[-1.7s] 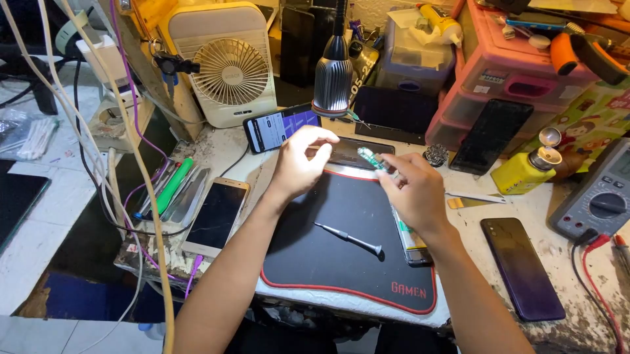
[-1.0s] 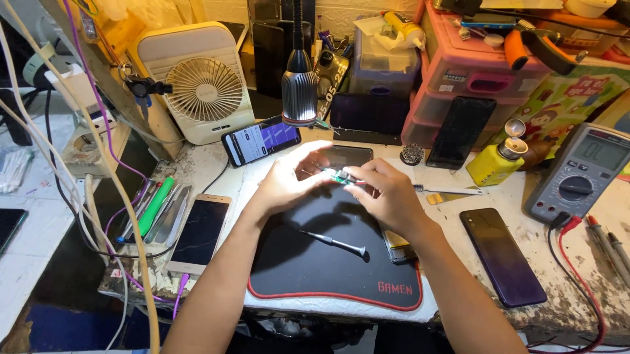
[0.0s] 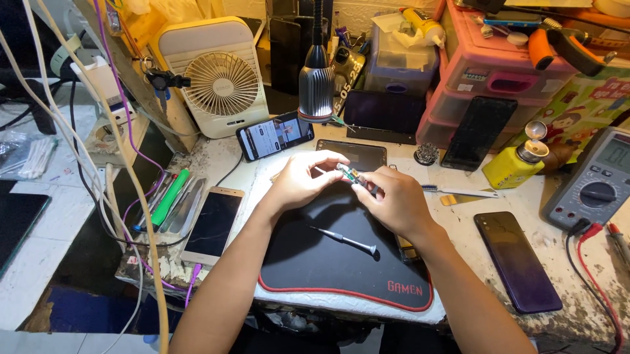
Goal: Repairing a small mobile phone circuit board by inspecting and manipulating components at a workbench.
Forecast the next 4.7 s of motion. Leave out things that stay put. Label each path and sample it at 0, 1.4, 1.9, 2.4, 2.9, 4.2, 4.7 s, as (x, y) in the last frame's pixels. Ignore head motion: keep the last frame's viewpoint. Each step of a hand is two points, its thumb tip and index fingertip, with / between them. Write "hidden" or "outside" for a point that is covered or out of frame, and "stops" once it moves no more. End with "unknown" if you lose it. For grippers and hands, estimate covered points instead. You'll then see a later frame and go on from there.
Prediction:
small green circuit board: (351, 176) (362, 173) (366, 173) (367, 173) (366, 174) (366, 172) (360, 177)
white charging cable: (139, 293) (139, 293) (145, 294) (147, 277) (156, 288) outside (154, 351)
left hand: (342, 173)/(350, 161) (220, 339)/outside (170, 303)/(173, 292) (178, 293)/(175, 294) (169, 306)/(146, 290) outside/(128, 352) unknown
right hand: (357, 188)/(360, 181) (363, 186)/(363, 169) (368, 187)/(367, 171) (368, 187)/(367, 171) (367, 189)/(367, 174) (367, 188)/(367, 172) (361, 192)/(360, 179)

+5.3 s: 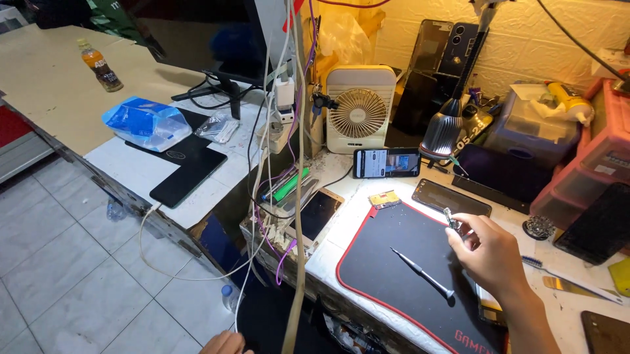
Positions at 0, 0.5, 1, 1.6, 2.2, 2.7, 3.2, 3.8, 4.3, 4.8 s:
small green circuit board: (452, 219) (465, 217) (455, 224) (452, 224) (450, 225) (451, 229) (442, 230) stops
white charging cable: (242, 290) (336, 276) (363, 254) (360, 255) (363, 252) (362, 251) (359, 248) (360, 253) stops
left hand: (262, 346)/(251, 349) (424, 268)/(430, 276) (432, 235)/(429, 237) (429, 230)/(428, 235) (428, 227)/(427, 229) (424, 231)/(424, 236) (423, 231)/(428, 235) (424, 232)/(432, 238) (425, 234)/(427, 239) (424, 230)/(426, 241)
right hand: (448, 236)/(450, 222) (462, 233)/(464, 222) (455, 238)/(456, 223) (453, 240)/(453, 224) (454, 234)/(456, 220) (459, 237)/(456, 222) (452, 239)/(448, 224) (453, 240)/(448, 226) (452, 241)/(447, 228) (457, 240)/(452, 225)

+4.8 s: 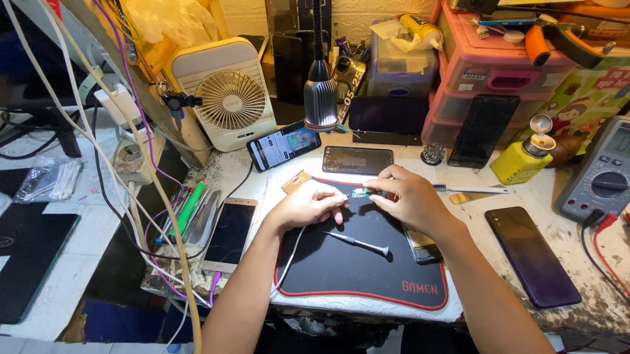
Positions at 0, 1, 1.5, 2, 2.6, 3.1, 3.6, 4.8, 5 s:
left hand: (342, 199)/(349, 209) (341, 204)/(340, 219) (343, 204)/(341, 219) (341, 197)/(345, 205) stops
right hand: (374, 196)/(365, 184) (368, 202)/(362, 193) (368, 201)/(361, 191) (376, 184)/(370, 168) (380, 178)/(374, 171) (377, 183)/(372, 175) (378, 182)/(372, 174) (371, 186)/(372, 187) (370, 185)/(371, 186)

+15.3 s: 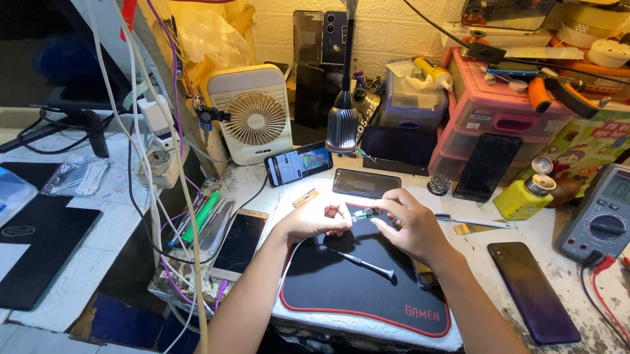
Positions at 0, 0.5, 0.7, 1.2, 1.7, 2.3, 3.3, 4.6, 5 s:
small green circuit board: (364, 213) (365, 213) (364, 212) (364, 215) (370, 226) (379, 215) (379, 227) (375, 229) (376, 232)
white charging cable: (292, 257) (292, 257) (292, 257) (293, 257) (293, 260) (303, 258) (317, 255) stops
left hand: (356, 227)/(351, 226) (356, 228)/(351, 226) (357, 228)/(351, 227) (357, 229)/(352, 228) (355, 236)/(350, 236) (348, 252)/(352, 251) (358, 225)/(357, 226) (358, 220)/(359, 222) (359, 219)/(360, 223)
right hand: (376, 221)/(371, 207) (380, 222)/(370, 204) (381, 221)/(368, 206) (367, 227)/(359, 208) (374, 227)/(369, 219) (376, 222)/(367, 208) (365, 230)/(368, 217) stops

